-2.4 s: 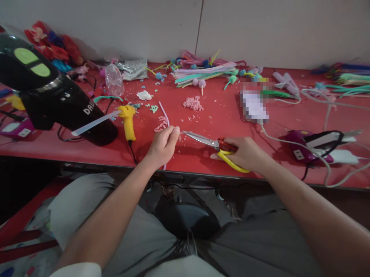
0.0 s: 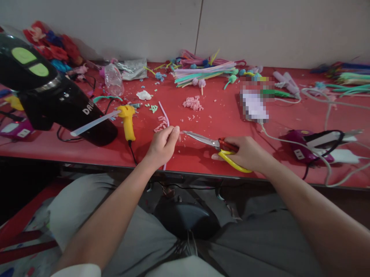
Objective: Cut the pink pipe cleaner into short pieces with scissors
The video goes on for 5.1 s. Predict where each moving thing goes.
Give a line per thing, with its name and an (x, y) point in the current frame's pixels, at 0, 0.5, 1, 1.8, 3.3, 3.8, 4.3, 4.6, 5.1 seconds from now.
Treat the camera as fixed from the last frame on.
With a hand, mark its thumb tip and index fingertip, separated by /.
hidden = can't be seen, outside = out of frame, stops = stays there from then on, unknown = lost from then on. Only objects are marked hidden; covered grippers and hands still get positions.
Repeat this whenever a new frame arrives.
scissors with yellow and red handles: (218, 144) (217, 144) (217, 144) (211, 144) (226, 111) (226, 110) (220, 114) (216, 126) (220, 143)
short pink pipe cleaner piece: (182, 132) (181, 133) (162, 125) hidden hidden hidden hidden hidden hidden
short pink pipe cleaner piece: hidden hidden hidden (195, 104) (201, 133) (202, 133) (200, 134) (187, 130) (186, 127)
left hand: (180, 128)/(177, 142) (179, 128)/(178, 142) (160, 124)/(153, 138) (196, 106)/(193, 104) (203, 134)/(200, 136) (201, 136)/(198, 135) (201, 135)/(199, 137) (187, 129)/(183, 132) (185, 128)/(183, 130)
right hand: (212, 158)/(234, 153) (210, 156)/(234, 153) (210, 155)/(232, 153) (208, 152)/(225, 151) (204, 129)/(216, 130) (205, 127)/(218, 130) (200, 131)/(213, 133) (205, 138)/(224, 141) (215, 154)/(235, 153)

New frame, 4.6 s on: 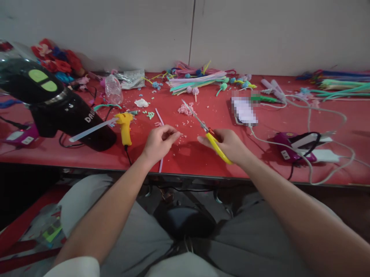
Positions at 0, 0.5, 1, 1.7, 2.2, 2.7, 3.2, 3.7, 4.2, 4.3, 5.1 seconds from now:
scissors with yellow and red handles: (207, 131) (212, 146) stops
right hand: (197, 142)/(215, 144) (207, 156)/(227, 155) (207, 156)/(228, 155) (207, 157)/(228, 155) (207, 156)/(226, 156) (207, 158)/(227, 156) stops

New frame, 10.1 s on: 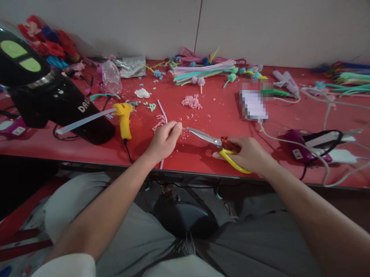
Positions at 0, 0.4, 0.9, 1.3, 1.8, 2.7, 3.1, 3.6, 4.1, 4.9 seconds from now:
scissors with yellow and red handles: (220, 143) (220, 143) (219, 142) (218, 143) (219, 143) (216, 143) (219, 141) (224, 141) (239, 115) (208, 118)
short pink pipe cleaner piece: (184, 129) (183, 128) (184, 128) (184, 129) (184, 129) (161, 121) hidden hidden hidden hidden
short pink pipe cleaner piece: hidden hidden hidden hidden hidden hidden hidden (192, 100) (189, 102) (196, 137)
left hand: (181, 123)/(177, 138) (181, 123)/(178, 138) (182, 123)/(179, 138) (182, 123)/(178, 138) (181, 124)/(178, 138) (160, 121)/(155, 125) (176, 109)/(174, 111) (191, 104)/(189, 107) (189, 106)/(187, 110) (193, 139)/(194, 141)
right hand: (213, 155)/(235, 153) (212, 155)/(235, 153) (212, 154)/(234, 153) (212, 154)/(233, 153) (211, 154)/(233, 153) (211, 154)/(229, 153) (220, 148)/(230, 148) (227, 147)/(236, 149) (226, 131)/(241, 132) (196, 137)/(206, 135)

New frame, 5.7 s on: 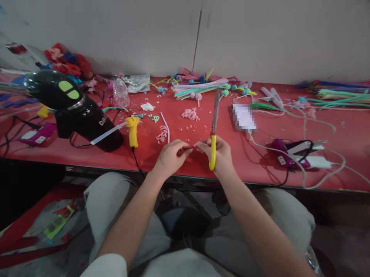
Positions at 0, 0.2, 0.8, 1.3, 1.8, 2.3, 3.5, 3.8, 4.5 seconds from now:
scissors with yellow and red handles: (214, 132) (213, 134) (207, 137) (207, 145) (203, 148) stops
short pink pipe cleaner piece: (194, 146) (194, 145) (193, 145) (174, 134) stops
left hand: (191, 149)/(190, 150) (191, 148)/(192, 148) (190, 146)/(191, 146) (174, 134)/(174, 139) (170, 132)/(171, 140) stops
right hand: (198, 143)/(208, 145) (197, 144)/(207, 146) (194, 146)/(205, 148) (201, 157)/(218, 156) (198, 159)/(215, 157) stops

